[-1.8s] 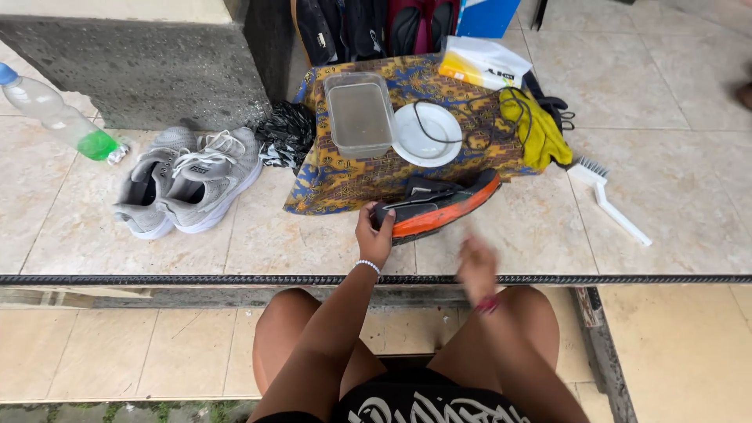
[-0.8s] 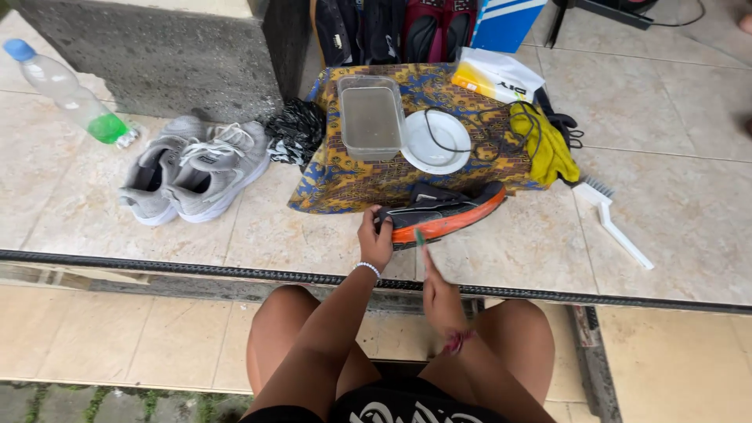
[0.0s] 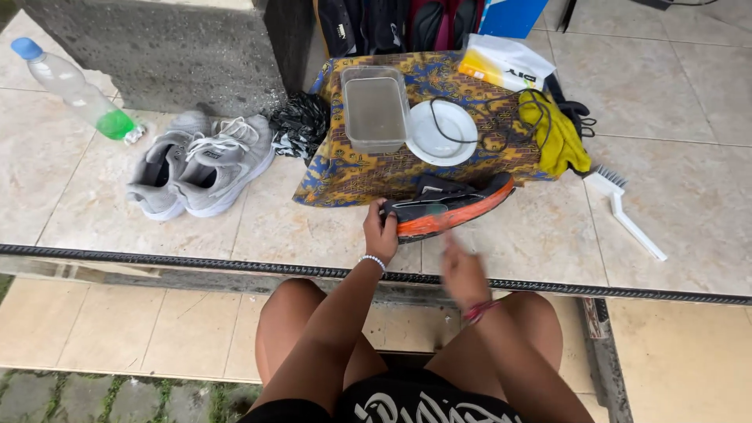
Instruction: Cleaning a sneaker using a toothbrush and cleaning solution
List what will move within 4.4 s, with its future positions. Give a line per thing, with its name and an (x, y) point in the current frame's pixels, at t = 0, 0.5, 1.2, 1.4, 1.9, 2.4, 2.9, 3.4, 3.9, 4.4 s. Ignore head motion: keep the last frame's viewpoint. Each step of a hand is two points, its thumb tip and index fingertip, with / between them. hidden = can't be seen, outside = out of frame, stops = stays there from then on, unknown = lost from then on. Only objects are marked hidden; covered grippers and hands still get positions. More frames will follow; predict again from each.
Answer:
green toothbrush: (448, 234) (465, 236) (437, 241) (480, 225) (487, 217) (427, 244) (483, 230) (492, 216) (486, 214) (402, 246)
left hand: (390, 215)/(389, 207) (387, 216)/(386, 206) (389, 215)/(388, 207) (389, 214)/(386, 205) (400, 217)/(387, 207) (402, 218)/(389, 207) (407, 220)/(386, 207) (405, 217)/(386, 206) (407, 220)/(388, 207) (387, 209)/(386, 204)
right hand: (448, 253)/(442, 233) (466, 250)/(459, 234) (441, 263)/(433, 231) (478, 247)/(478, 218) (482, 237)/(484, 203) (436, 266)/(420, 234) (478, 253)/(477, 218) (486, 236)/(486, 208) (483, 237)/(483, 203) (407, 265)/(393, 235)

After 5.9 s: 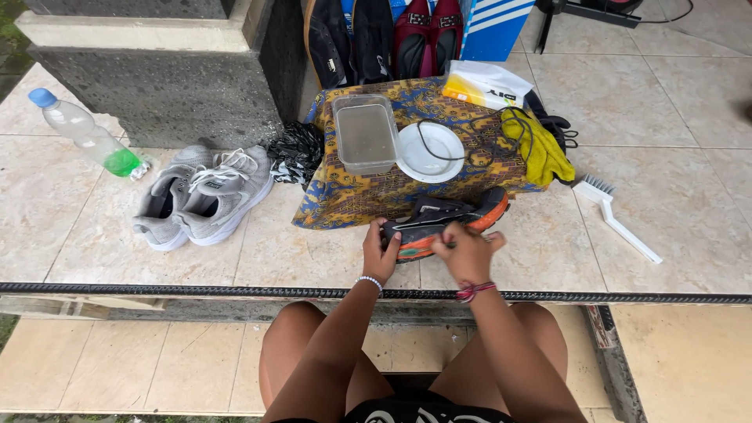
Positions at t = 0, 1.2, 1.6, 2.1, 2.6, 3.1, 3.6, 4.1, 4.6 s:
green toothbrush: (444, 244) (460, 247) (471, 247) (463, 243) (503, 229) (489, 239) (449, 254) (466, 260) (497, 240)
left hand: (396, 234)/(389, 225) (404, 238)/(398, 229) (404, 238)/(395, 229) (410, 240)/(398, 230) (416, 251)/(395, 229) (415, 249)/(397, 231) (419, 248)/(402, 233) (435, 255)/(401, 236) (430, 248)/(396, 232)
right hand: (434, 237)/(447, 244) (449, 236)/(456, 242) (468, 238)/(472, 235) (458, 237)/(457, 236) (507, 220)/(509, 214) (489, 233)/(488, 230) (440, 246)/(443, 239) (454, 248)/(459, 250) (492, 234)/(493, 238)

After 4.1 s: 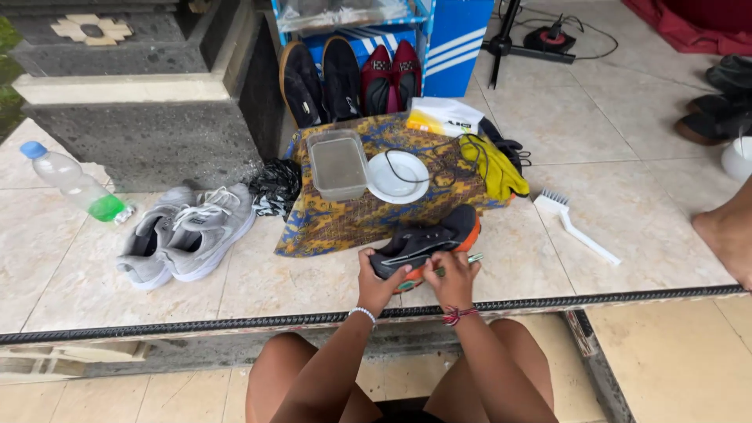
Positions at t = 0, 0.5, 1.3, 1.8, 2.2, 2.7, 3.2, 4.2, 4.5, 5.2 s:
black sneaker with orange sole: (425, 244) (420, 247) (418, 243) (417, 245) (413, 249) (394, 242) (397, 253) stops
green toothbrush: (439, 273) (468, 254) (461, 246) (468, 234) (466, 241) (478, 245) (480, 230) (458, 241) (480, 240) (475, 229)
left hand: (410, 269)/(377, 255) (405, 263)/(373, 252) (393, 255)/(370, 250) (392, 254)/(369, 249) (386, 260)/(363, 251) (407, 233)/(396, 221) (409, 244)/(403, 244) (411, 244)/(407, 245) stops
right hand: (428, 263)/(433, 264) (463, 249)/(464, 252) (454, 242)/(457, 243) (464, 223)/(467, 235) (458, 228)/(465, 237) (472, 228)/(475, 247) (463, 220)/(475, 230) (440, 235)/(455, 240) (474, 232)/(479, 239) (464, 225)/(473, 229)

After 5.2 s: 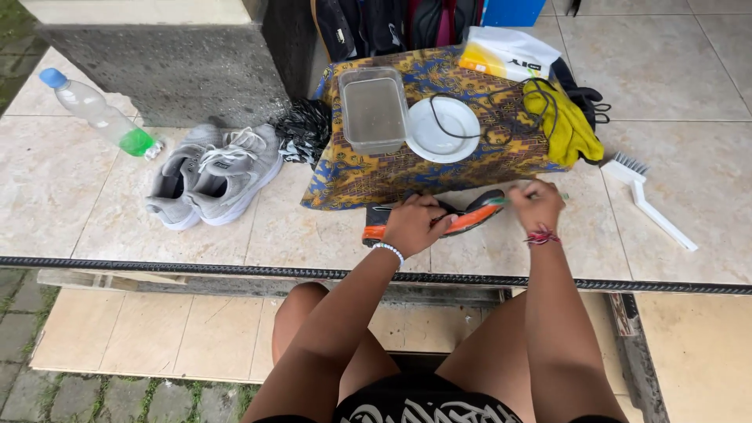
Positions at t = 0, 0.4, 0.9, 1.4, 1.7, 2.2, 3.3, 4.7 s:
black sneaker with orange sole: (435, 219) (436, 221) (436, 221) (453, 233) (445, 221) (428, 225) (421, 211) (420, 220)
green toothbrush: (525, 199) (513, 196) (536, 214) (546, 238) (522, 229) (503, 225) (490, 206) (484, 209)
left hand: (451, 218)/(446, 218) (455, 218)/(448, 217) (453, 224)/(446, 219) (432, 255)/(410, 212) (423, 250)/(402, 210) (492, 206)/(482, 175) (479, 191)/(478, 166) (475, 201)/(475, 177)
right hand: (514, 192)/(523, 197) (493, 193)/(505, 197) (520, 210)/(531, 216) (542, 217)/(539, 235) (515, 234)/(516, 235) (497, 234)/(498, 217) (487, 227)/(489, 203) (478, 235)/(487, 208)

